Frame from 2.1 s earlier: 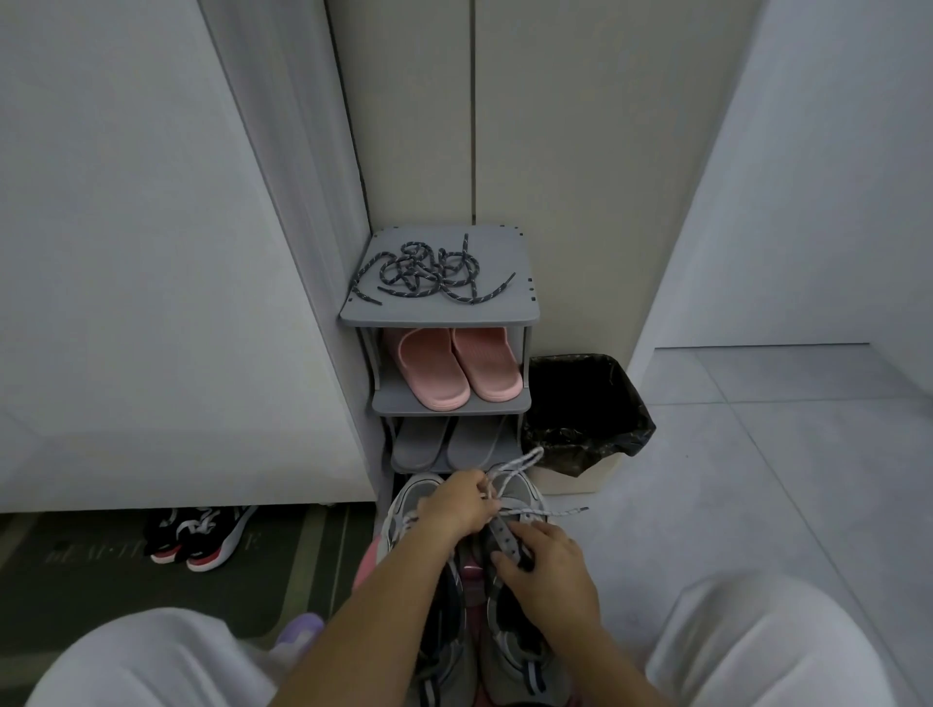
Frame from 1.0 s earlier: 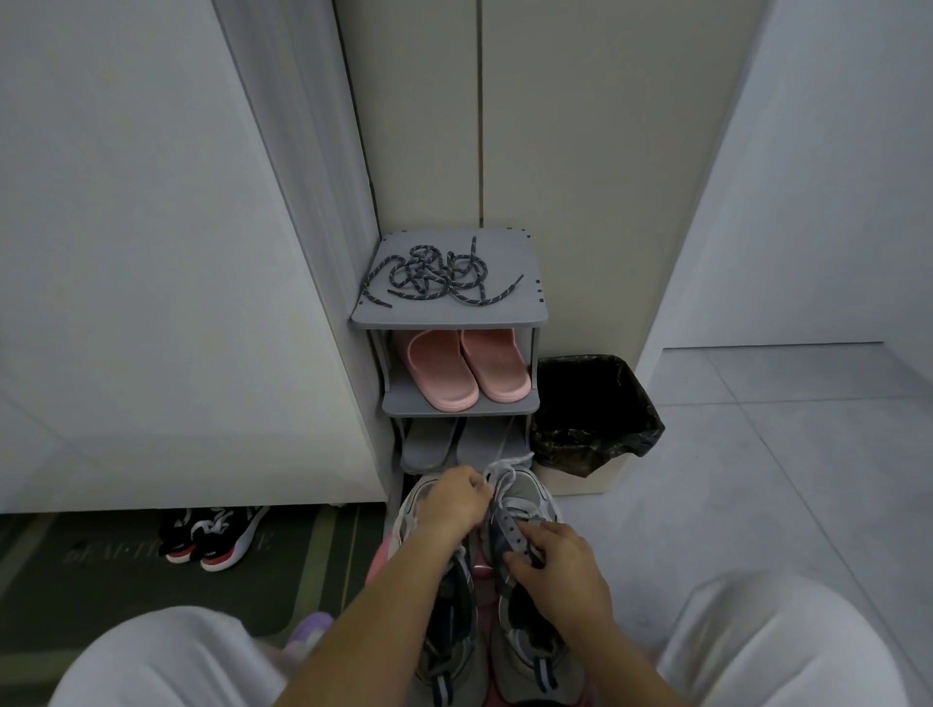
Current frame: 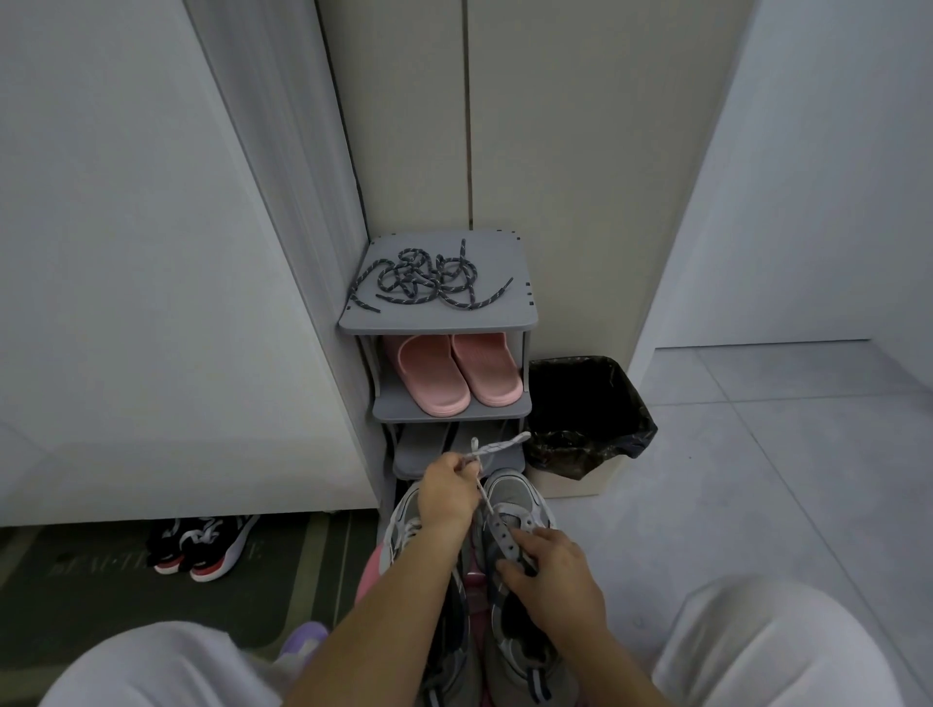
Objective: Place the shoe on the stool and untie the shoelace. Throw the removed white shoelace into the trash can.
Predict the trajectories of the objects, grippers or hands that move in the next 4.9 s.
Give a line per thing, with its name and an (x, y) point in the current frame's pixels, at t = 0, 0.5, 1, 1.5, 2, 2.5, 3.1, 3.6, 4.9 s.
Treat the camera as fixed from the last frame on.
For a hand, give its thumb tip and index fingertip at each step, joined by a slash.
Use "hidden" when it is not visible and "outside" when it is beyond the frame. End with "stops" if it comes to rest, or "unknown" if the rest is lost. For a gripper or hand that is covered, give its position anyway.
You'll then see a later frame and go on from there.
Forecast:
white shoelace: (484, 453) (487, 447) (441, 422) (480, 395) (366, 317) (515, 359) (523, 312) (535, 373) hidden
left hand: (472, 461)/(478, 467) (475, 462)/(485, 465) (438, 440)/(449, 443) (471, 399)/(477, 409) (339, 299)/(341, 313) (506, 362)/(510, 348) (508, 301)/(512, 313) (527, 392)/(522, 395) (425, 508)/(422, 500)
right hand: (499, 553)/(505, 517) (502, 550)/(509, 514) (503, 553)/(505, 519) (483, 479)/(520, 436) (555, 446)/(556, 454) (504, 322)/(497, 325) (503, 453)/(502, 430) (505, 375)/(507, 375) (530, 450)/(527, 442)

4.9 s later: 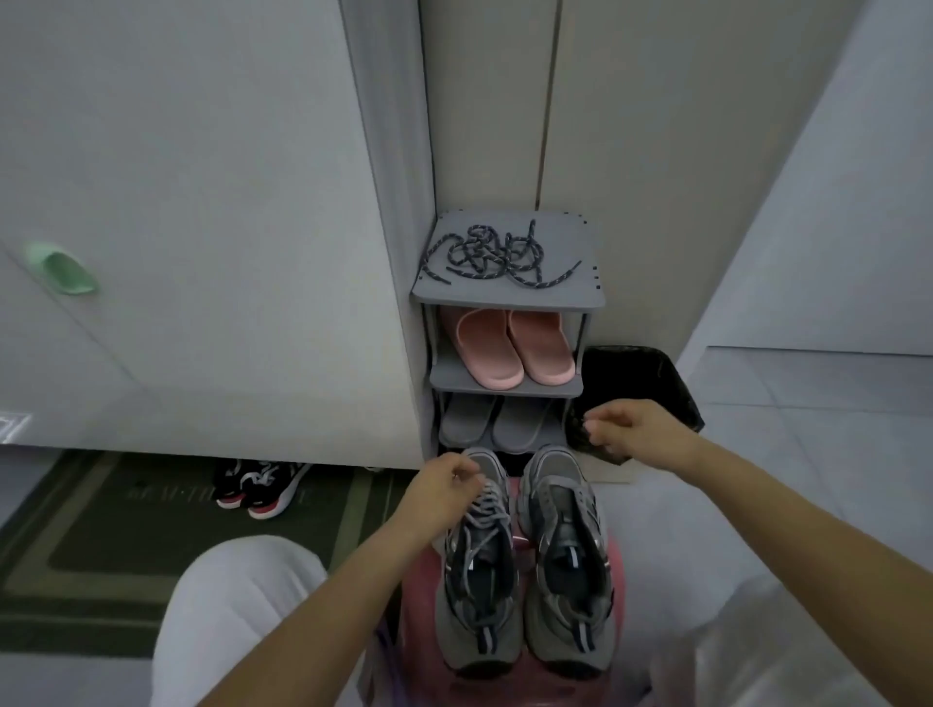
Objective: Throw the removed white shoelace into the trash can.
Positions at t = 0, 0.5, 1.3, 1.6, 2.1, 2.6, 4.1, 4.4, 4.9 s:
white shoelace: (488, 510) (481, 512) (481, 509) (482, 509) (486, 505) (489, 503) (489, 490) (483, 496) (482, 496)
left hand: (483, 471)/(478, 465) (471, 529)/(466, 491) (467, 529)/(471, 497) (464, 533)/(471, 499) (465, 531)/(470, 499) (464, 534)/(470, 502) (465, 535)/(463, 506) (461, 512)/(459, 519) (461, 503)/(454, 516)
right hand: (588, 428)/(583, 420) (501, 522)/(507, 530) (498, 510)/(514, 525) (509, 499)/(519, 515) (506, 512)/(520, 525) (515, 500)/(527, 516) (519, 489)/(521, 508) (493, 540)/(500, 517) (498, 541)/(501, 523)

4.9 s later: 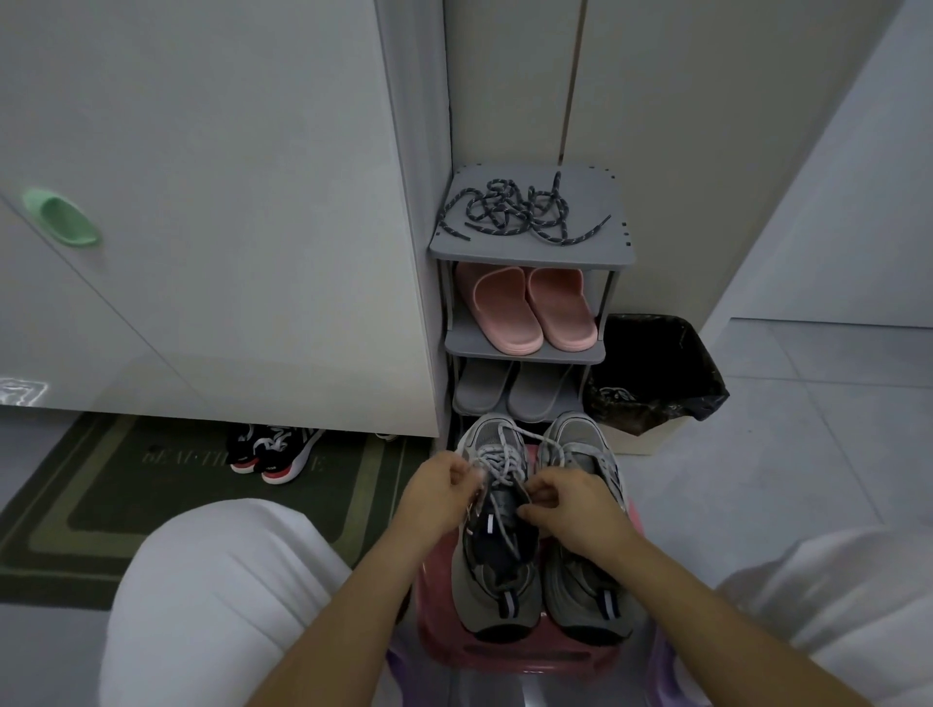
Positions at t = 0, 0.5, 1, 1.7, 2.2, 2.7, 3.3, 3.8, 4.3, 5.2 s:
left hand: (480, 467)/(473, 480) (479, 470)/(470, 488) (476, 476)/(470, 497) (464, 469)/(464, 482) (467, 470)/(466, 487) (480, 477)/(478, 487) (474, 471)/(469, 487) (462, 467)/(463, 483) (433, 489)/(428, 501) (498, 483)/(489, 461)
right hand: (518, 506)/(521, 488) (523, 504)/(527, 484) (522, 505)/(527, 487) (523, 502)/(527, 484) (523, 503)/(525, 485) (525, 504)/(526, 490) (524, 503)/(526, 487) (525, 502)/(527, 488) (517, 500)/(522, 484) (527, 465)/(536, 471)

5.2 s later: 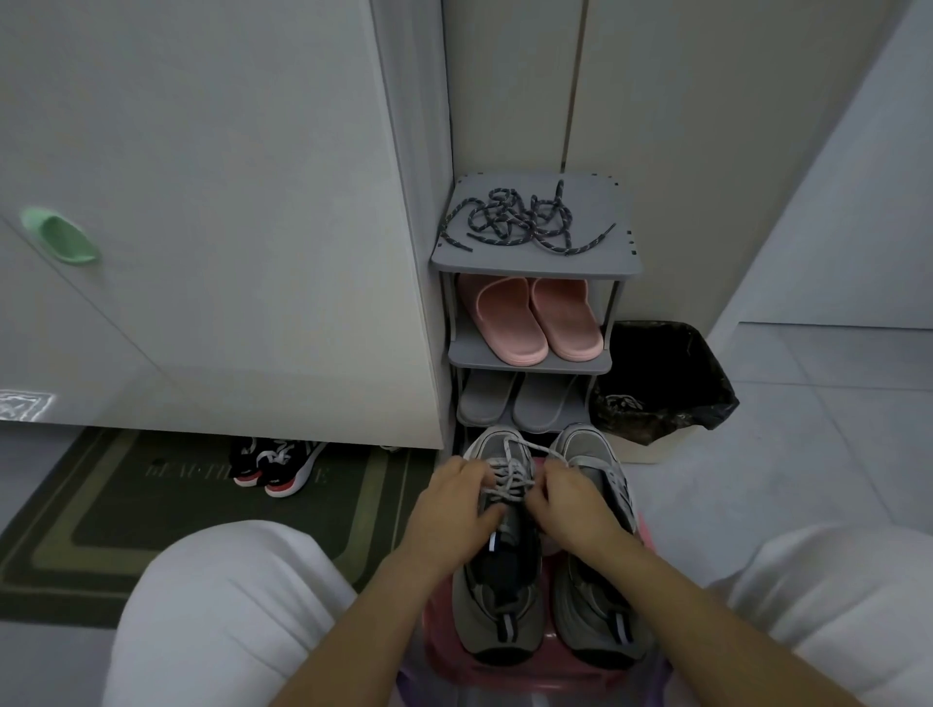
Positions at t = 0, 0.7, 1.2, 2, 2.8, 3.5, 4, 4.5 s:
left hand: (505, 500)/(495, 477) (497, 487)/(496, 468) (487, 501)/(487, 466) (485, 500)/(486, 470) (479, 501)/(484, 477) stops
right hand: (533, 481)/(543, 487) (529, 475)/(545, 494) (529, 481)/(543, 501) (533, 469)/(543, 493) (539, 469)/(548, 487) (559, 463)/(556, 482) stops

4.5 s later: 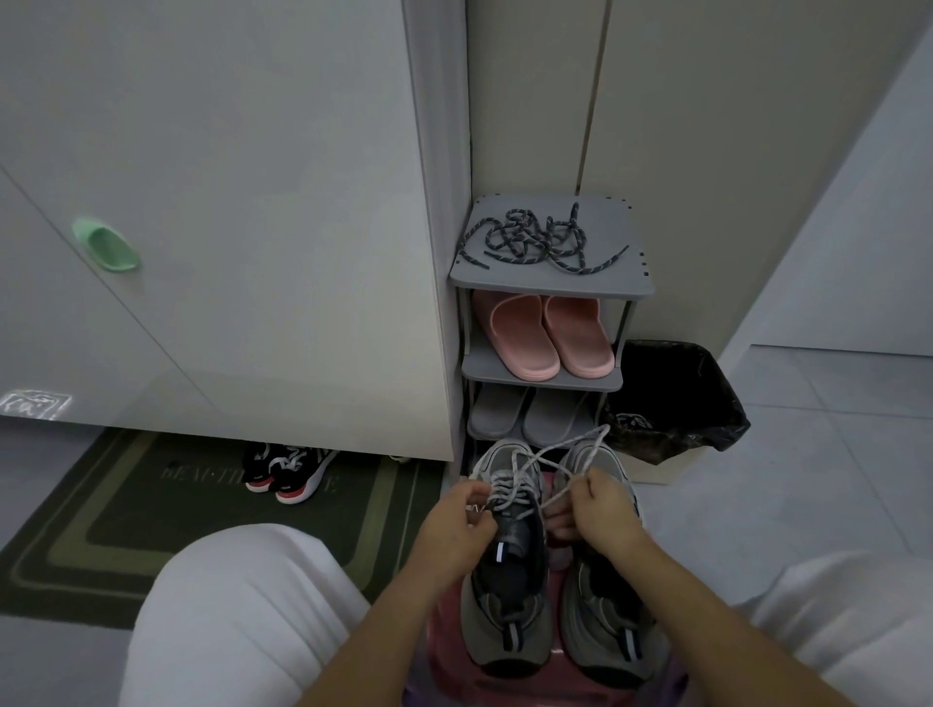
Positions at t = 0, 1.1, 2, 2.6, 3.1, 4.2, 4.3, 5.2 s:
white shoelace: (536, 477) (536, 474) (529, 475) (524, 478) (522, 480) (516, 484) (513, 485) (503, 482)
left hand: (485, 511)/(490, 484) (490, 512)/(493, 486) (490, 510)/(493, 484) (492, 487)/(490, 498) (493, 492)/(486, 503) (467, 477)/(470, 499) (452, 475)/(472, 498) (451, 475)/(460, 490)
right hand: (572, 476)/(564, 492) (566, 481)/(575, 493) (556, 501)/(567, 508) (522, 539)/(524, 523) (524, 538)/(520, 523) (530, 543)/(518, 523) stops

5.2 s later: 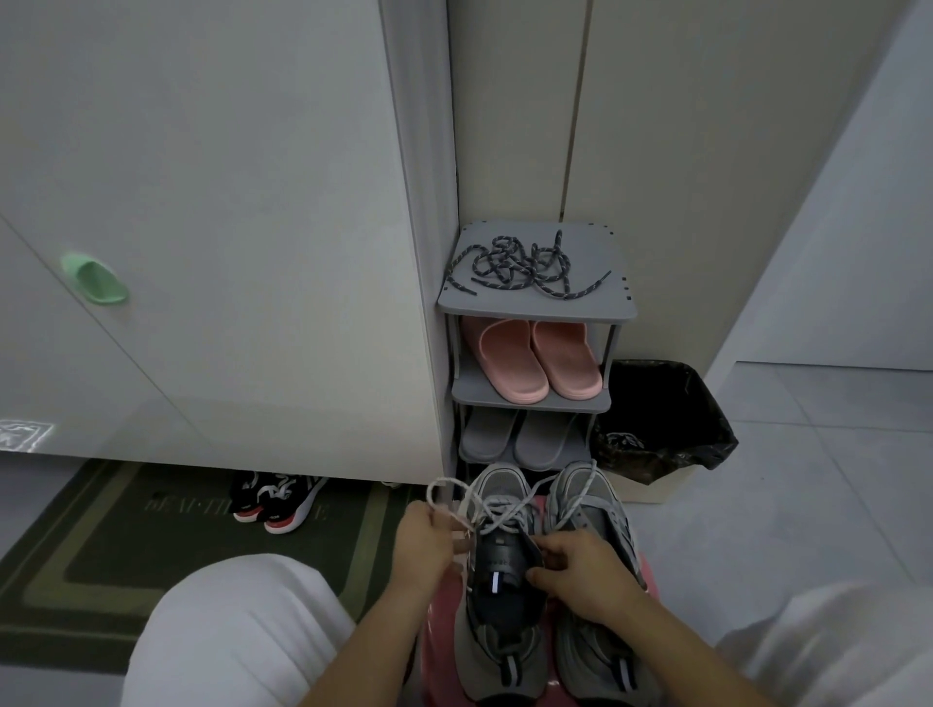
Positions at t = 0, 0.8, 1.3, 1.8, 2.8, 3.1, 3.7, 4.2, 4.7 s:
white shoelace: (494, 507) (494, 502) (487, 499) (491, 504) (512, 508) (507, 509) (515, 506) stops
left hand: (442, 501)/(451, 517) (477, 518)/(475, 522) (424, 489)/(433, 493) (429, 515)/(443, 522) (498, 523)/(489, 514) (503, 529)/(487, 510) (510, 545)/(500, 515) (499, 515)/(505, 509) (511, 529)/(494, 532)
right hand: (524, 565)/(514, 550) (526, 567)/(514, 549) (526, 567)/(514, 549) (527, 566)/(518, 558) (517, 526)/(530, 529) (523, 512)/(534, 521) (533, 505)/(543, 519) (539, 503)/(546, 518) (531, 497)/(543, 516)

